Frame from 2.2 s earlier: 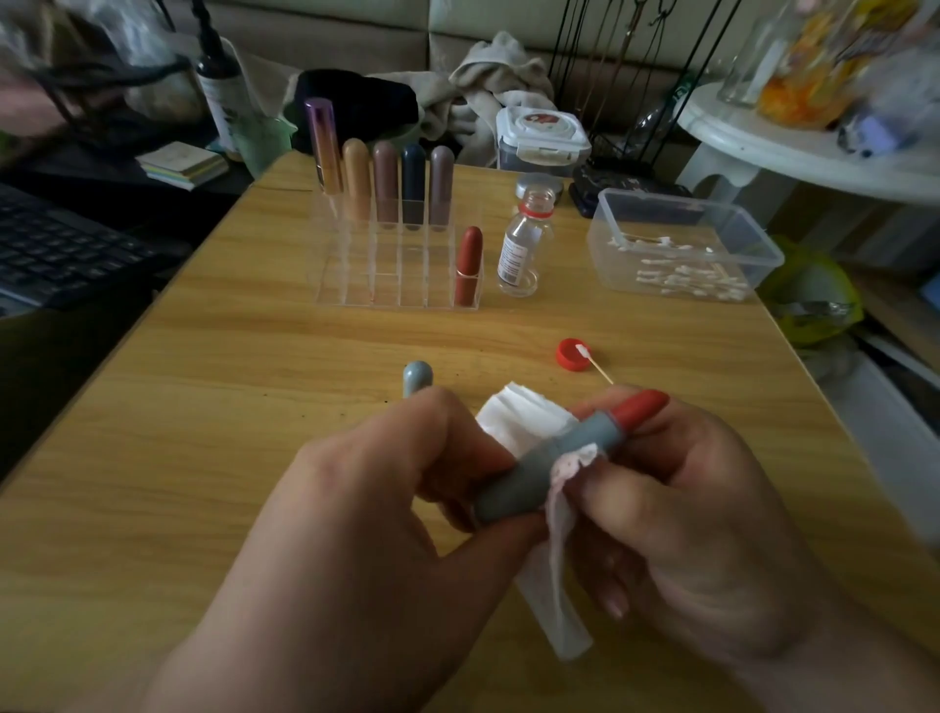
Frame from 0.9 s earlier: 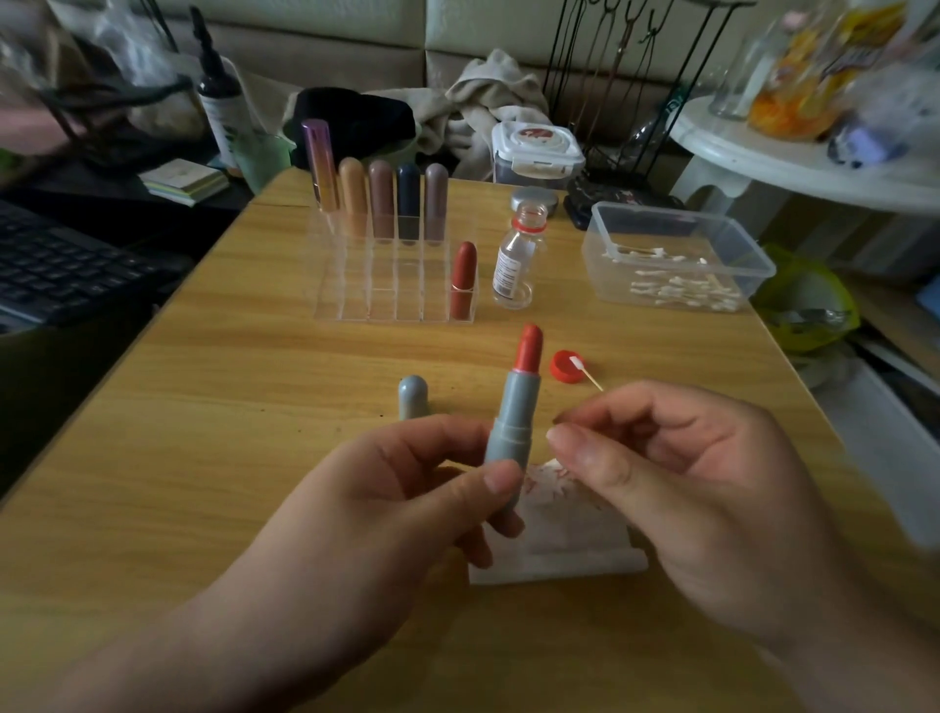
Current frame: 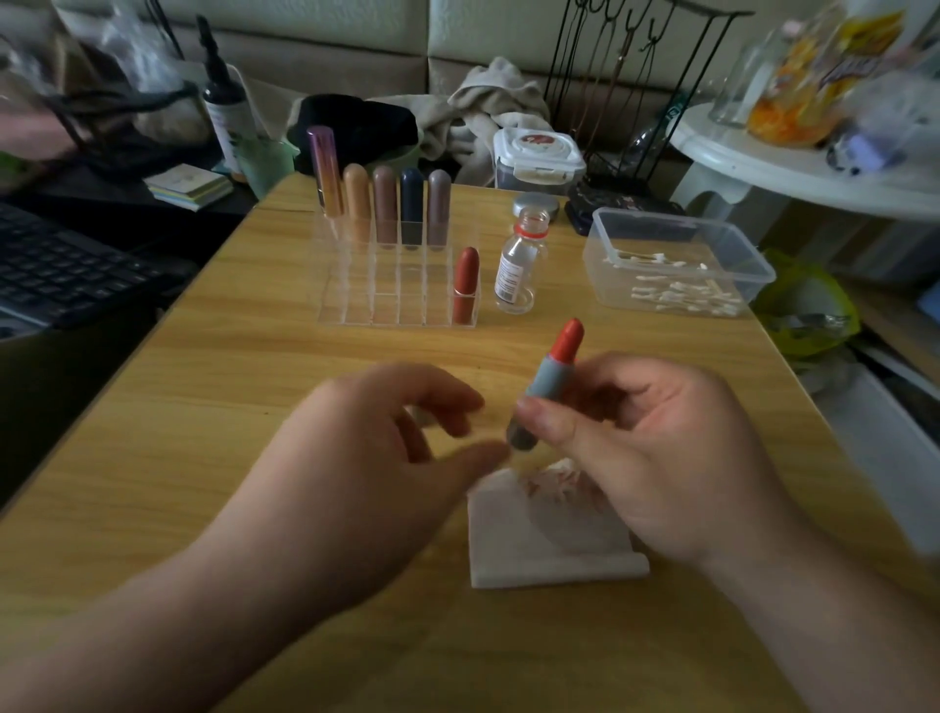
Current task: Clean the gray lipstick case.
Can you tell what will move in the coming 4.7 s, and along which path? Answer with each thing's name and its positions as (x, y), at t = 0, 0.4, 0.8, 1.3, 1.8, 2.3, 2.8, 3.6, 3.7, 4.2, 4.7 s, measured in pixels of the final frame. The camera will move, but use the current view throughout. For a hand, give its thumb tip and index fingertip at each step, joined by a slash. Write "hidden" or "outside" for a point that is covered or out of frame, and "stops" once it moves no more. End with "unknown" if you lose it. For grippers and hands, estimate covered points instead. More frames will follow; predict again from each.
gray lipstick cap: (420, 416) (417, 402) (437, 386) (446, 422) (458, 426) (462, 434) (457, 426) (491, 438) (494, 447) (511, 446) (508, 456)
cotton swab: (595, 388) (595, 388) (595, 388) (595, 388) (614, 369) (615, 368) (621, 354) (673, 321) hidden (653, 430) (622, 451)
left hand: (519, 453)/(493, 419) (448, 408)/(467, 348) (472, 405)/(462, 360) (466, 447)/(455, 414) (461, 404)/(472, 417) (463, 410)/(476, 427) (454, 448)/(472, 422) (500, 470)/(509, 425) (503, 494)/(506, 434) (486, 447)/(527, 452) (480, 451)/(525, 455)
right hand: (520, 414)/(525, 410) (515, 391)/(526, 384) (515, 388)/(524, 374) (627, 385)/(638, 361) (612, 384)/(611, 387) (608, 374)/(607, 368) (616, 349)/(623, 374) (682, 345)/(685, 342) (716, 365)/(701, 360) (630, 434)/(644, 432) (604, 445)/(608, 432)

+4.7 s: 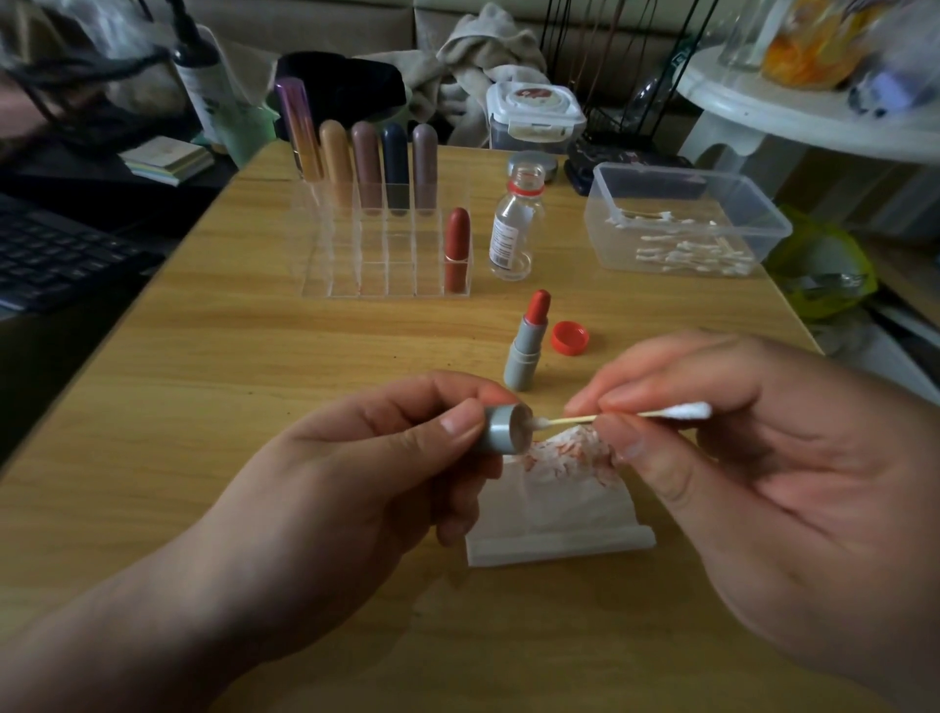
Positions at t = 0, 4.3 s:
left hand: (468, 424)/(519, 428) (499, 447)/(520, 419)

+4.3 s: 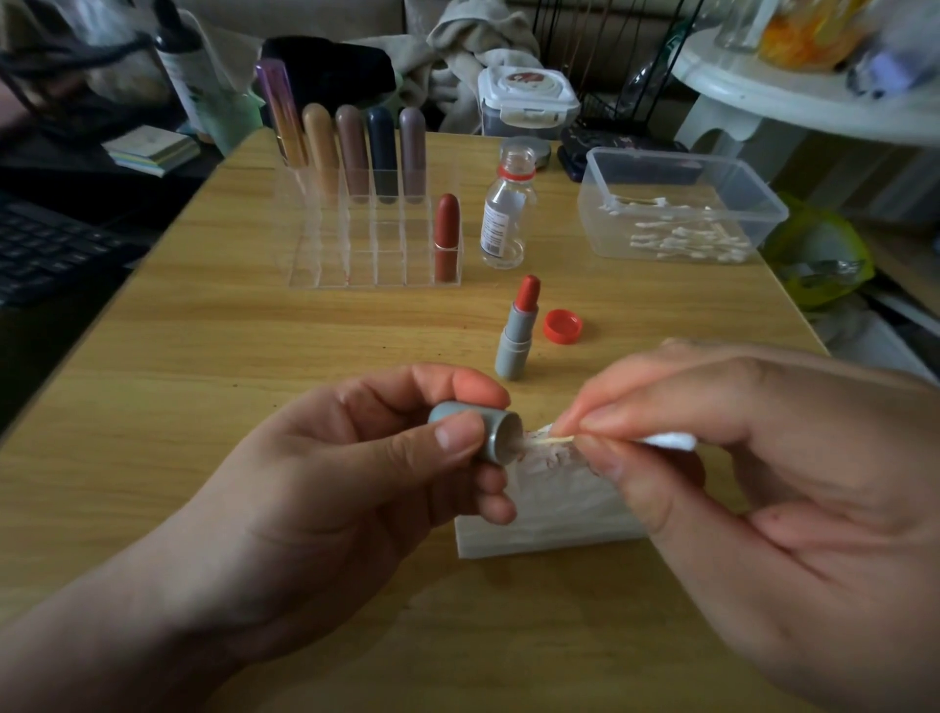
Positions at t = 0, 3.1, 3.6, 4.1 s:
gray lipstick cap: (477, 431) (482, 449) (489, 453) hidden
left hand: (483, 436)/(507, 408) (489, 486)/(502, 419) (493, 491)/(506, 426) unknown

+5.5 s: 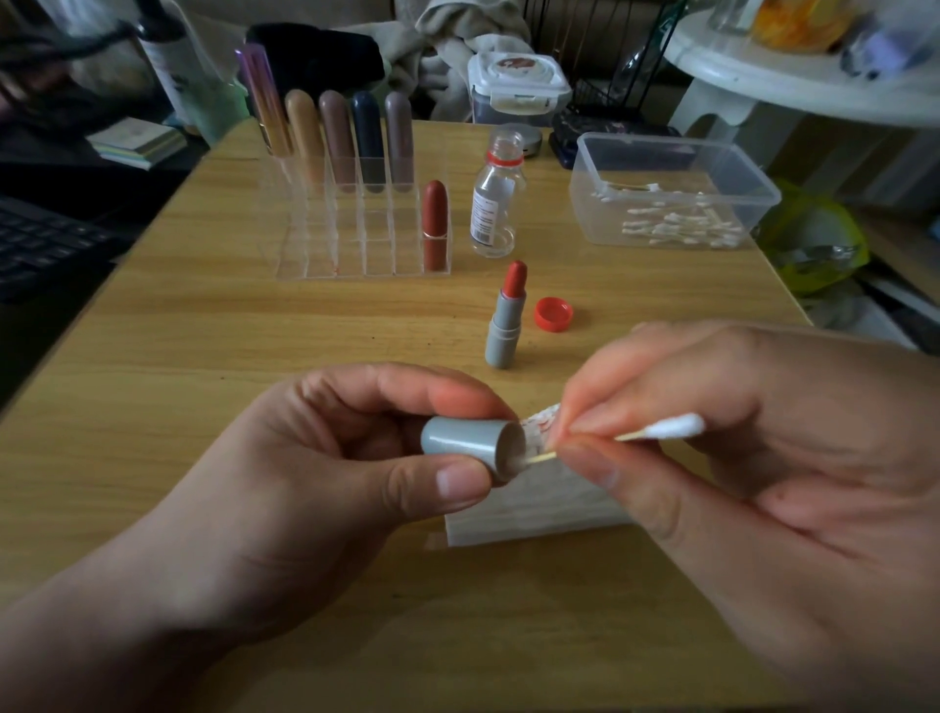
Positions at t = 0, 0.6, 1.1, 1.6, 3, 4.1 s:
gray lipstick cap: hidden hidden hidden hidden (429, 388) (459, 442)
lipstick-stained white tissue: (535, 492) (535, 492) (535, 492) (535, 492) (535, 492) (557, 505)
cotton swab: hidden hidden hidden hidden (588, 315) (566, 323)

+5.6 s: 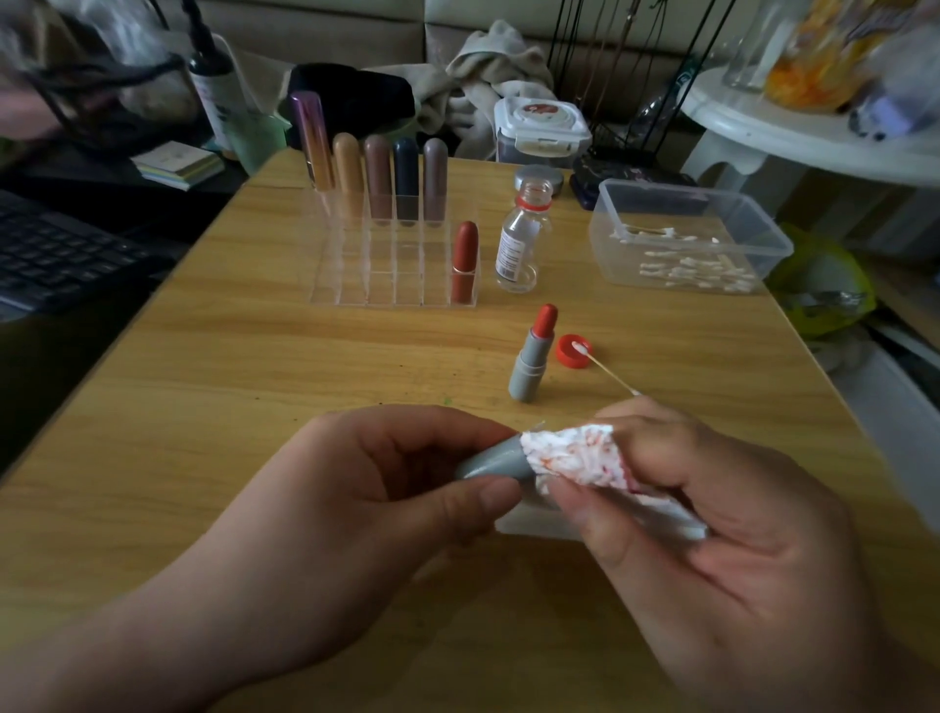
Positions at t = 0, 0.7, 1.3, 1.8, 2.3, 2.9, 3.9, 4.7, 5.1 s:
gray lipstick tube with red bullet: (533, 354) (533, 354) (533, 354) (533, 354) (533, 354) (533, 354) (533, 354) (517, 364) (506, 343)
gray lipstick cap: (496, 462) (493, 490) (485, 477) (497, 498) (495, 490) (504, 498) (412, 387) stops
lipstick-stained white tissue: (587, 478) (550, 524) (554, 547) (574, 504) (556, 537) (545, 556) (582, 484) (582, 464) (582, 464)
left hand: (538, 510)/(541, 443) (510, 523)/(525, 463) (520, 498)/(511, 468) (503, 449)/(505, 550) (514, 533)/(509, 463) (504, 512)/(525, 482) (448, 417)/(435, 342) (441, 427)/(434, 474) (482, 444)/(481, 418)
right hand: (557, 483)/(548, 456) (530, 556)/(553, 424) (512, 585)/(529, 444) (515, 542)/(543, 463) (528, 534)/(534, 422) (543, 561)/(515, 458) (588, 460)/(593, 394) (486, 462)/(494, 384) (476, 475)/(485, 377)

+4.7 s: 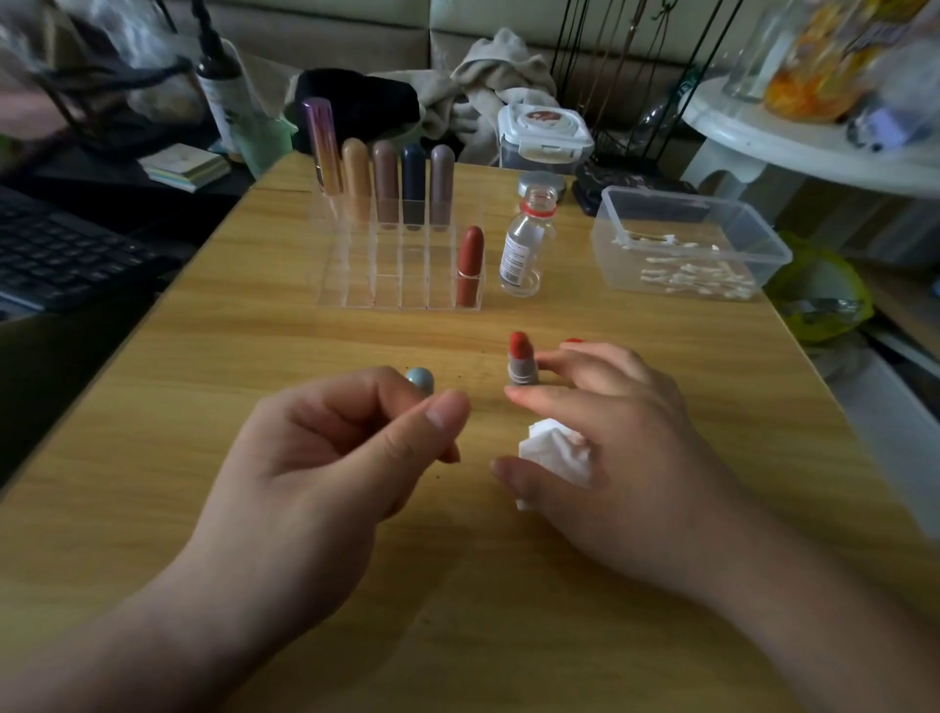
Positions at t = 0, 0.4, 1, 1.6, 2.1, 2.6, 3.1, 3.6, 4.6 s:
gray lipstick tube with red bullet: (521, 368) (510, 347) (508, 388) (507, 399) (511, 397) (534, 410) (524, 407) (516, 415) (527, 420)
cotton swab: (612, 376) (612, 376) (612, 376) (617, 345) (610, 375) (594, 428) (600, 437) (601, 435) (593, 446)
left hand: (453, 426)/(444, 473) (490, 444)/(488, 419) (532, 458)/(523, 445) (522, 456)/(532, 450) (516, 455)/(539, 456) (546, 486)/(558, 467) (535, 481)/(575, 463) (552, 492)/(554, 447) (551, 510)/(564, 469)
right hand: (492, 462)/(499, 387) (482, 476)/(491, 379) (636, 364)/(634, 339) (623, 350)/(618, 368) (618, 392)/(621, 411) (598, 448)/(597, 454) (605, 453)/(600, 467) (608, 435)/(592, 441) (578, 465)/(585, 464)

